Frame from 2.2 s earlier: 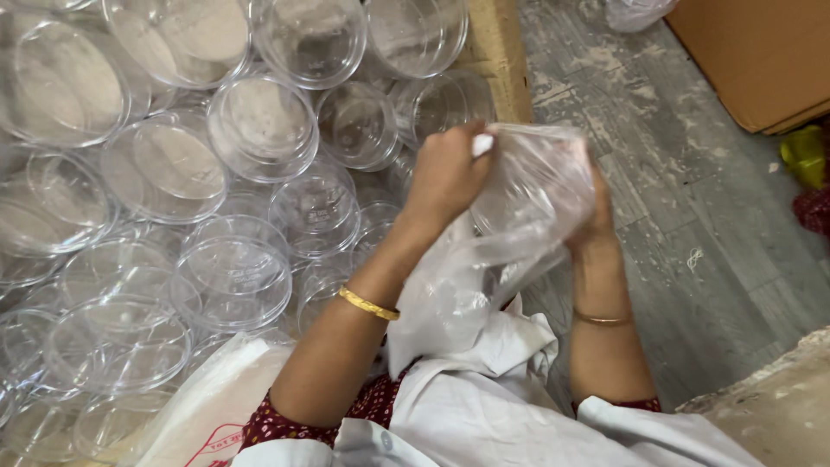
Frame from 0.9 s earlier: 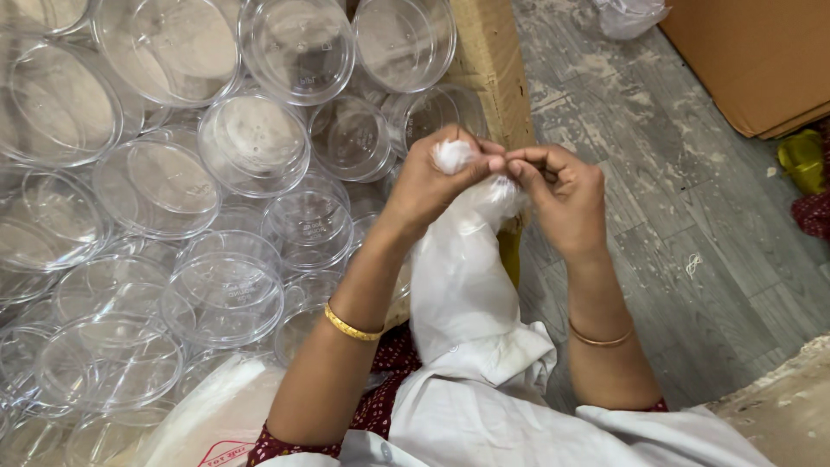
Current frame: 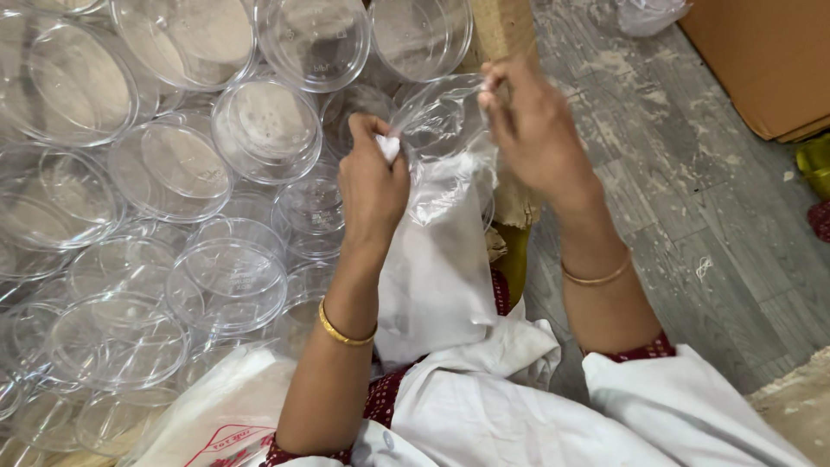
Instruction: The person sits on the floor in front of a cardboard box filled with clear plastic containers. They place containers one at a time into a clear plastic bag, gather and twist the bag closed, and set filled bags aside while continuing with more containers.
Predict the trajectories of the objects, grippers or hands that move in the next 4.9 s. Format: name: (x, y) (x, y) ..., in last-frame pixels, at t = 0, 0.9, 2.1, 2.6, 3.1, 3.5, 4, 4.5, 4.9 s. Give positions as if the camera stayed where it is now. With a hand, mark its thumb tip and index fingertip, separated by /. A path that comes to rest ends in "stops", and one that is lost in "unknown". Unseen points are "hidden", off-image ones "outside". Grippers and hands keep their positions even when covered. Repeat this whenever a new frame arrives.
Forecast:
bunch of clear plastic bags: (434, 259) (460, 263) (452, 238) (443, 247) (444, 257) (413, 268) (417, 265) (448, 257) (445, 253)
clear round plastic container: (444, 117) (444, 117) (444, 117) (444, 117) (444, 117) (444, 117) (484, 125) (519, 131) (534, 218)
clear plastic bag: (444, 149) (533, 192) hidden hidden hidden hidden hidden hidden hidden
clear plastic bag: hidden hidden hidden hidden (490, 179) (518, 187) (409, 129) (521, 157) (536, 199)
left hand: (398, 145)/(382, 129) (497, 106)/(497, 98) (467, 97)/(493, 116) (475, 141)/(480, 132) (478, 175)/(452, 190) (443, 148)/(432, 164) (404, 121)/(419, 101) (485, 89)/(476, 100) (517, 89)/(503, 92)
right hand: (485, 100)/(495, 96) (592, 123)/(570, 115) (548, 129)/(537, 101) (503, 164)/(503, 153) (527, 137)/(517, 138) (613, 133)/(588, 142) (509, 75)/(508, 72) (574, 106)/(546, 103) (546, 186)/(533, 200)

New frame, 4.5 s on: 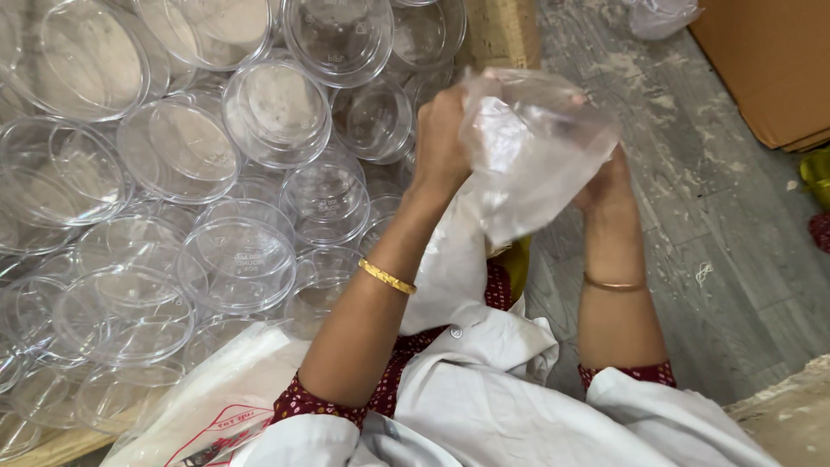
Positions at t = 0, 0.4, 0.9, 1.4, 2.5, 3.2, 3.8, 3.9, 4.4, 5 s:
bunch of clear plastic bags: (454, 253) (451, 250) (443, 230) (436, 233) (350, 191) (411, 250) (423, 212) (380, 180) (409, 199) (395, 205)
clear round plastic container: (532, 130) (543, 217) (562, 59) hidden hidden outside outside outside outside hidden
clear round plastic container: (276, 113) (276, 113) (276, 113) (276, 113) hidden (490, 127) (498, 69) (517, 106) (586, 179) (579, 110)
clear plastic bag: (532, 156) (546, 198) (562, 60) hidden hidden outside outside outside outside hidden
clear plastic bag: hidden hidden hidden hidden (405, 133) (489, 213) (490, 136) (508, 160) (589, 169) (581, 105)
left hand: (500, 86)/(489, 97) (531, 87)/(516, 90) (479, 86)/(488, 104) (484, 128)/(484, 119) (308, 18)/outside (499, 105)/(489, 105) (456, 35)/(431, 45) (474, 46)/(441, 27) (427, 30)/(420, 39) (443, 77)/(440, 65)
right hand: (587, 107)/(559, 103) (556, 186)/(542, 200) (621, 54)/(608, 49) (511, 124)/(505, 117) (420, 38)/(417, 34) (560, 121)/(540, 108) (524, 74)/(512, 51) (522, 83)/(506, 53) (580, 107)/(587, 113) outside

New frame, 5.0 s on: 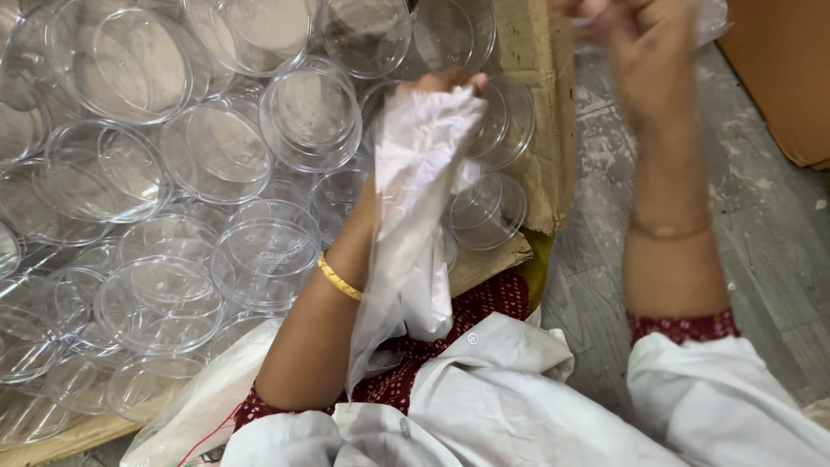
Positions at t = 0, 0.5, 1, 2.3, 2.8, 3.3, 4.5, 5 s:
bunch of clear plastic bags: (415, 214) (420, 229) (433, 240) (434, 240) (427, 244) (429, 219) (439, 204) (444, 206)
clear round plastic container: (601, 122) (592, 9) stops
clear round plastic container: (495, 121) (495, 121) (495, 121) (495, 121) (495, 121) (497, 113) (557, 238) (605, 164)
clear plastic bag: (603, 117) (592, 9) stops
clear plastic bag: hidden hidden (462, 194) (460, 189) (504, 212) (471, 179) (550, 224) (606, 153)
left hand: (468, 91)/(466, 79) (435, 53)/(433, 82) (451, 98)/(454, 94) (451, 107)/(462, 118) (474, 127)/(443, 106) (472, 51)/(449, 52) (552, 12)/(526, 18) (508, 59)/(504, 60)
right hand: (586, 12)/(578, 15) (501, 148)/(487, 141) (486, 130)/(476, 136) (496, 122)/(480, 116) (600, 172)/(593, 179) (549, 136)/(542, 134) (605, 107)/(546, 99) (617, 86)/(619, 82)

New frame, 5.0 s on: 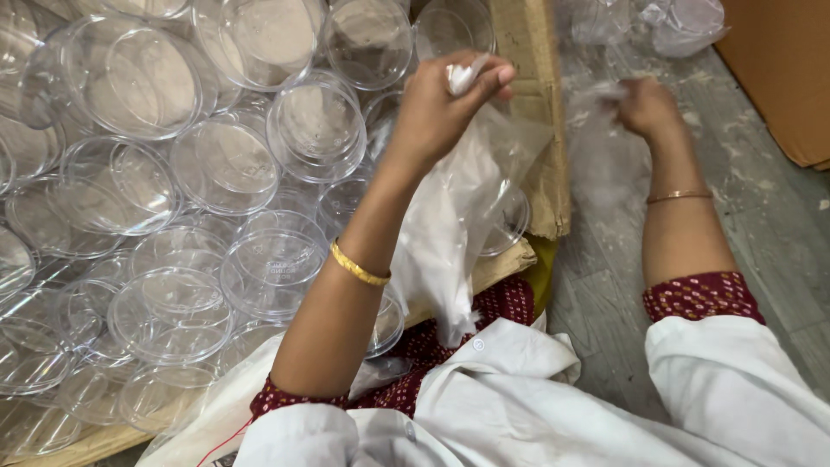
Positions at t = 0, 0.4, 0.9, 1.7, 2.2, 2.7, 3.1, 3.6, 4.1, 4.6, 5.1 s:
bunch of clear plastic bags: (447, 214) (450, 217) (428, 233) (377, 230) (373, 225) (366, 246) (379, 247) (414, 245) (400, 233) (406, 222) (406, 225)
clear round plastic container: (318, 126) (318, 126) (318, 126) (328, 119) (333, 116) (358, 130) (373, 131) (446, 302) (641, 84) hidden hidden
clear plastic bag: hidden hidden hidden (414, 150) (351, 168) (376, 174) (382, 175) (452, 256) (647, 74) hidden hidden
left hand: (508, 70)/(504, 71) (499, 76)/(512, 74) (457, 95)/(462, 88) (326, 121)/(307, 140) (285, 110)/(280, 101) (313, 94)/(323, 86) (292, 75)/(323, 80) (429, 76)/(425, 83) (425, 104)/(432, 108) (413, 82)/(445, 106) (422, 128)/(415, 128)
right hand: (616, 92)/(618, 88) (568, 67)/(556, 42) (489, 113)/(481, 107) (484, 84)/(476, 109) (397, 93)/(379, 82) (433, 72)/(384, 76) (456, 81)/(427, 79) (472, 241)/(443, 251) (675, 79)/(668, 79) (539, 122)/(519, 100) (462, 145)/(456, 137)

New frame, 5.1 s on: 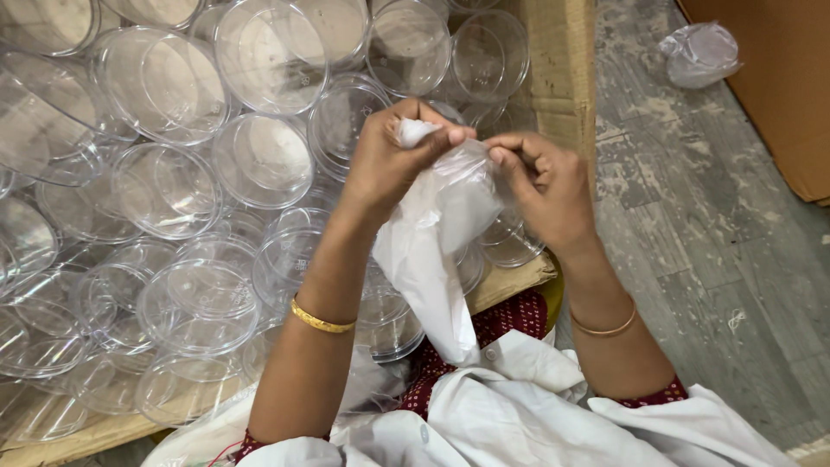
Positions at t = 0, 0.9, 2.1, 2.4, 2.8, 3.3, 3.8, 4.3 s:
bunch of clear plastic bags: (432, 233) (425, 252) (434, 282) (441, 239) (440, 237) (417, 237) (360, 253) (251, 270)
clear round plastic container: (353, 126) (353, 126) (481, 215) (474, 303) (658, 218) hidden hidden hidden
clear plastic bag: hidden (460, 195) (489, 236) (478, 273) (654, 204) hidden hidden hidden
left hand: (459, 134)/(450, 133) (379, 154)/(377, 167) (428, 159)/(432, 150) (477, 120)/(470, 118) (448, 119)/(446, 112) (375, 109)/(392, 115) (270, 155)/(301, 151) (160, 215)/(168, 196)
right hand: (496, 154)/(489, 146) (536, 148)/(529, 167) (510, 163)/(464, 171) (498, 242)/(469, 251) (636, 147)/(633, 171) (650, 42)/(629, 53) (310, 197)/(303, 155) (263, 248)/(246, 206)

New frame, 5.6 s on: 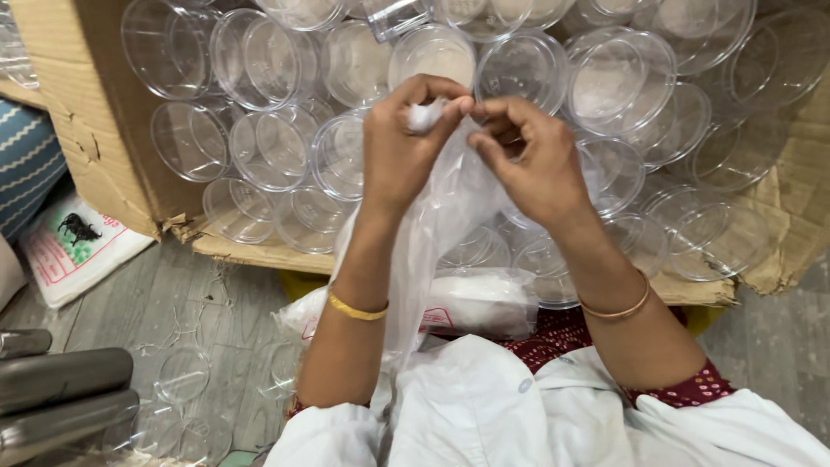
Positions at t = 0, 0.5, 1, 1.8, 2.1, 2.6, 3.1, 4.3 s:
bunch of clear plastic bags: (421, 221) (409, 243) (379, 160) (343, 193) (371, 154) (392, 171) (381, 181) (395, 180)
clear round plastic container: (397, 13) (397, 13) outside (456, 46) (531, 13) (758, 102) outside hidden
clear plastic bag: hidden (470, 160) (406, 79) (428, 67) (504, 63) (726, 114) outside hidden
left hand: (466, 104)/(458, 96) (385, 102)/(402, 122) outside outside outside (557, 8)/outside (556, 50)/(550, 45) (574, 58)/(563, 68)
right hand: (471, 137)/(478, 104) (535, 93)/(519, 108) outside (499, 19)/(509, 16) outside (740, 5)/(694, 32) outside (804, 212)/(792, 199)

